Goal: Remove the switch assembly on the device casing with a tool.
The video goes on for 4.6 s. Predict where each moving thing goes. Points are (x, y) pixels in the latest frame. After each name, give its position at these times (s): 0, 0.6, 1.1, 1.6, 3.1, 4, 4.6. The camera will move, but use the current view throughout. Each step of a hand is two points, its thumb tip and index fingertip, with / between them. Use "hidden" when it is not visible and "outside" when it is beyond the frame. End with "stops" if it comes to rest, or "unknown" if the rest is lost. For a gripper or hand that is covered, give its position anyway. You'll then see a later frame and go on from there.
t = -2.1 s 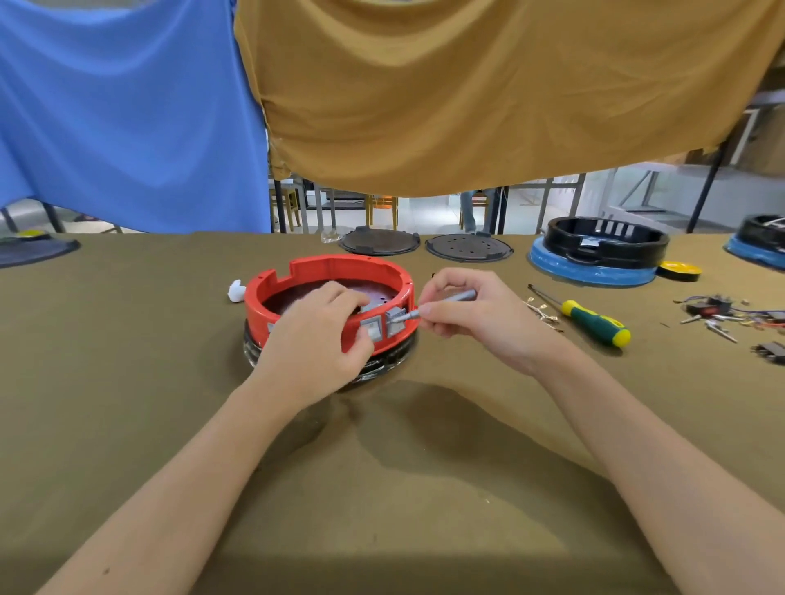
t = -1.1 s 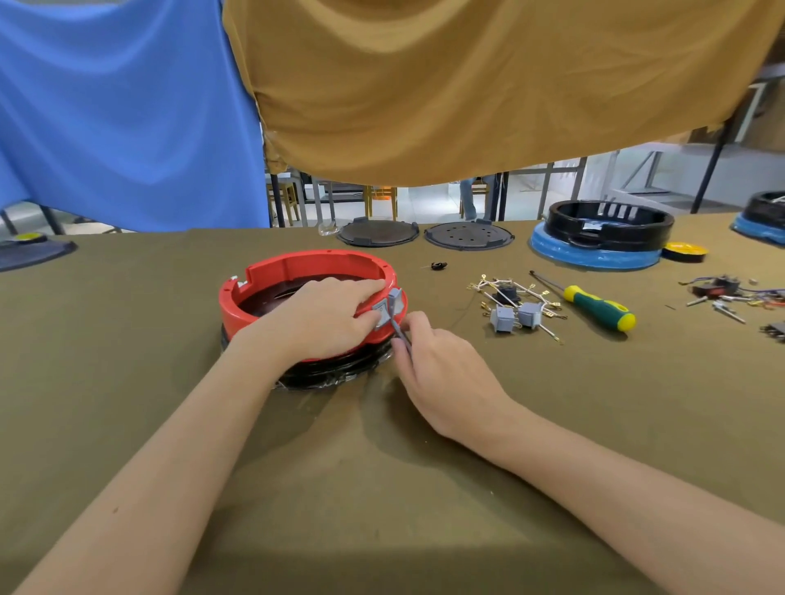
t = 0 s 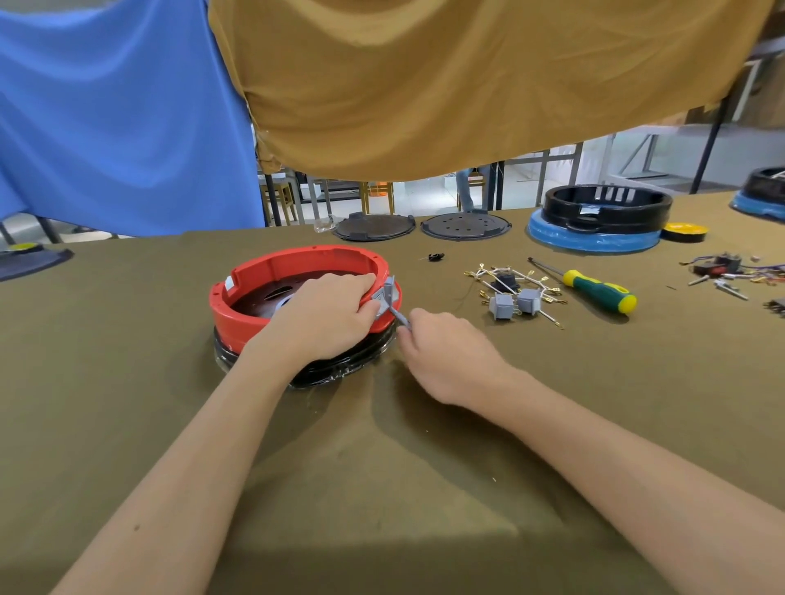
thin gray metal pry tool: (401, 319) (419, 312) (404, 315) (398, 316) (420, 318) (395, 315) (421, 307)
left hand: (376, 294)/(370, 286) (376, 292)/(371, 295) (378, 292)/(367, 303) (385, 293)/(373, 309) (386, 295)/(375, 302) (388, 295)/(378, 298) (391, 297)/(383, 288)
right hand: (398, 320)/(414, 340) (416, 312)/(423, 335) (408, 328)/(407, 340) (384, 338)/(389, 338) (426, 337)/(425, 348) (393, 340)/(397, 358) (423, 320)/(426, 338)

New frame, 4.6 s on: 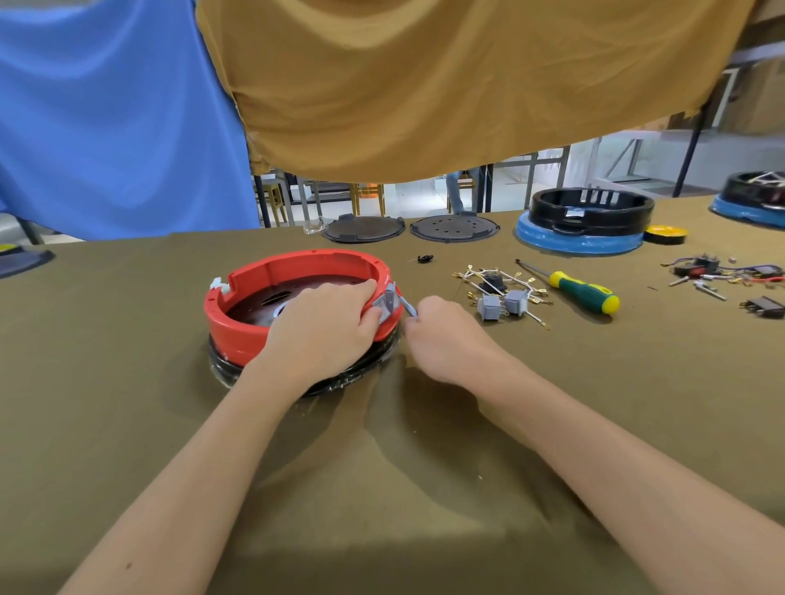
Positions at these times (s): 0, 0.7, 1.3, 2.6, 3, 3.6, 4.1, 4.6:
thin gray metal pry tool: (408, 308) (391, 320) (387, 318) (386, 311) (388, 310) (380, 310) (389, 312) hidden
left hand: (379, 298)/(371, 289) (378, 293)/(371, 278) (375, 292)/(369, 281) (379, 289)/(374, 271) (374, 294)/(369, 283) (375, 293)/(368, 285) (377, 292)/(368, 290) (375, 295)/(359, 301)
right hand: (411, 321)/(414, 339) (391, 338)/(395, 353) (385, 347)/(380, 342) (381, 338)/(380, 344) (399, 325)/(403, 337) (391, 333)/(390, 337) (393, 324)/(400, 335) (380, 305)/(385, 285)

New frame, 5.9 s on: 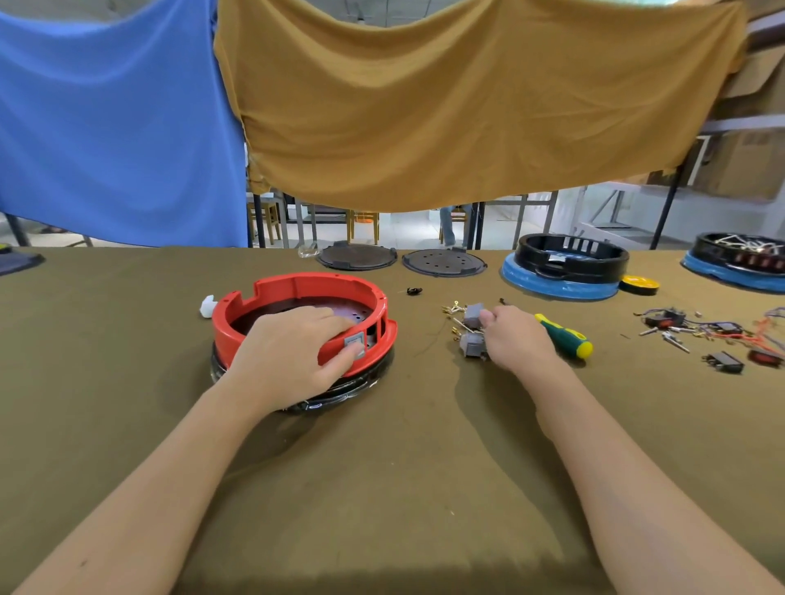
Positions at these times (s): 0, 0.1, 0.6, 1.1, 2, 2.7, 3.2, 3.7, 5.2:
red and black round device casing: (304, 336) (306, 335) (309, 338) (349, 334) (357, 341) (360, 342) (359, 342) (362, 342) (366, 342)
thin gray metal pry tool: hidden hidden (420, 305) (405, 301) (392, 310) (389, 309) (387, 300) (362, 309) (394, 302)
left hand: (359, 341)/(355, 335) (363, 342)/(358, 334) (351, 347)/(339, 348) (363, 352)/(353, 346) (373, 365)/(362, 353) (375, 368)/(362, 353) (381, 376)/(364, 354) (385, 373)/(368, 349) (378, 379)/(364, 352)
right hand: (490, 312)/(489, 327) (498, 299)/(493, 320) (426, 309)/(426, 295) (402, 297)/(400, 293) (380, 307)/(383, 307) (382, 303)/(380, 308) (381, 292)/(379, 294) (349, 304)/(355, 309) (380, 298)/(386, 301)

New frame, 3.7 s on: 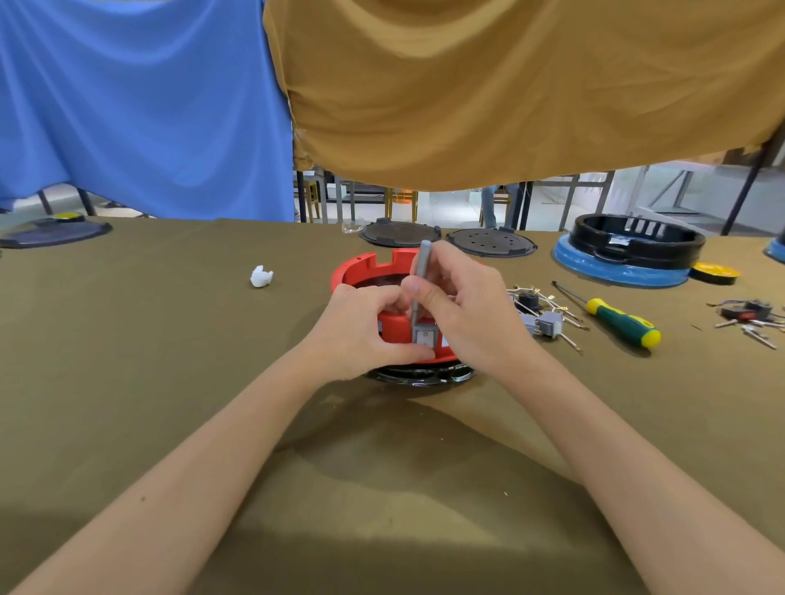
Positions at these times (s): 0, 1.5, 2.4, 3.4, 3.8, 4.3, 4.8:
thin gray metal pry tool: (418, 281) (452, 275) (455, 284) (447, 290) (429, 284) (403, 293) (401, 289)
right hand: (405, 275)/(411, 280) (437, 271)/(443, 273) (437, 285)/(451, 283) (434, 277)/(440, 285) (416, 284)/(423, 285) (385, 282)/(402, 294) (382, 277)/(395, 293)

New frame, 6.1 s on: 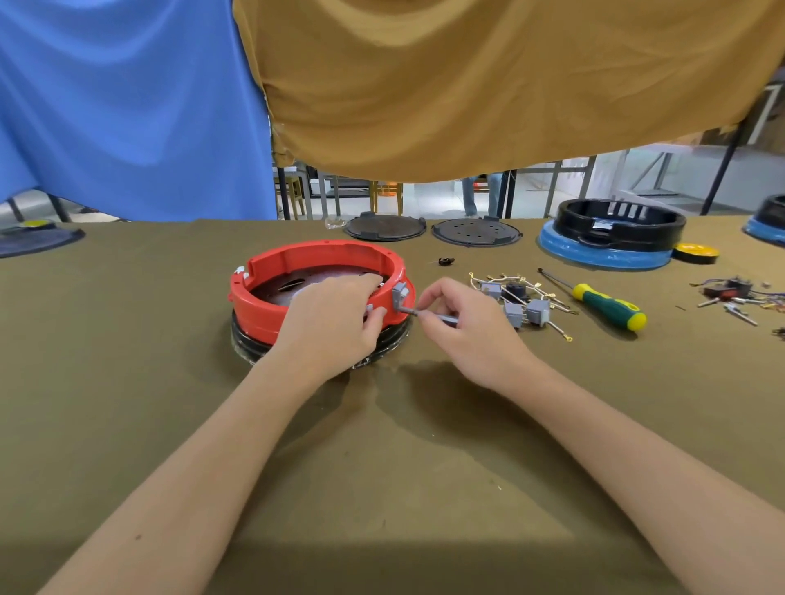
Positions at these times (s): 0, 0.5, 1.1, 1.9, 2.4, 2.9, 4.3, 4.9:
left hand: (383, 299)/(385, 275) (397, 301)/(394, 281) (404, 291)/(390, 293) (390, 298)/(400, 274) (388, 297)/(398, 276) stops
right hand: (422, 312)/(419, 312) (414, 325)/(418, 320) (408, 323)/(412, 326) (410, 323)/(411, 311) (427, 301)/(445, 306) (410, 337)/(404, 311) (428, 314)/(440, 316) (413, 323)/(416, 319)

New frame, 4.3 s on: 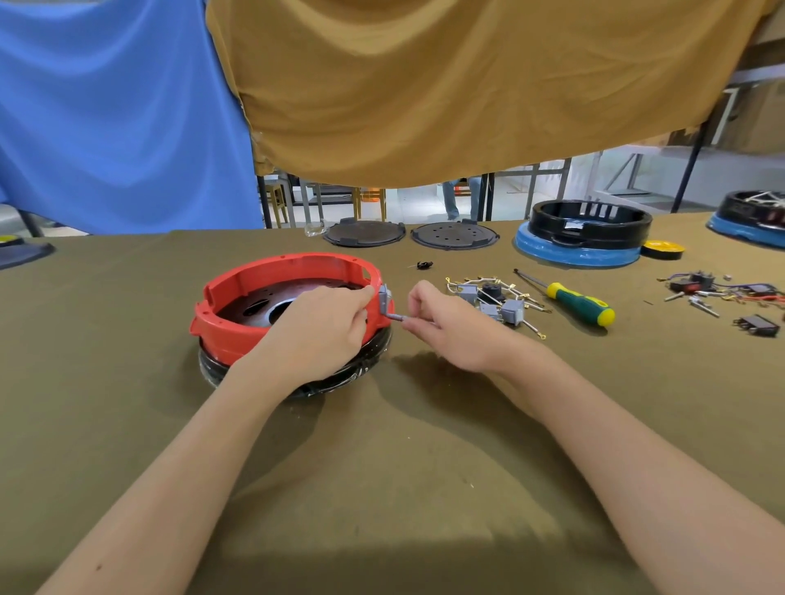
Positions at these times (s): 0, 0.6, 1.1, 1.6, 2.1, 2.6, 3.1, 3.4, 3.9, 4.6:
left hand: (363, 301)/(372, 286) (360, 301)/(373, 286) (367, 299)/(375, 284) (360, 301)/(368, 292) (362, 301)/(369, 288) (361, 304)/(382, 280) (363, 300)/(375, 291) (363, 302)/(363, 304) (363, 303)/(363, 310) (362, 303)/(373, 307)
right hand: (404, 318)/(415, 320) (389, 327)/(391, 323) (386, 333)/(384, 308) (399, 311)/(417, 309) (389, 318)/(398, 314) (400, 321)/(410, 313) (385, 332)/(387, 326) (388, 329)/(378, 318) (389, 330)/(374, 322) (393, 323)/(398, 313)

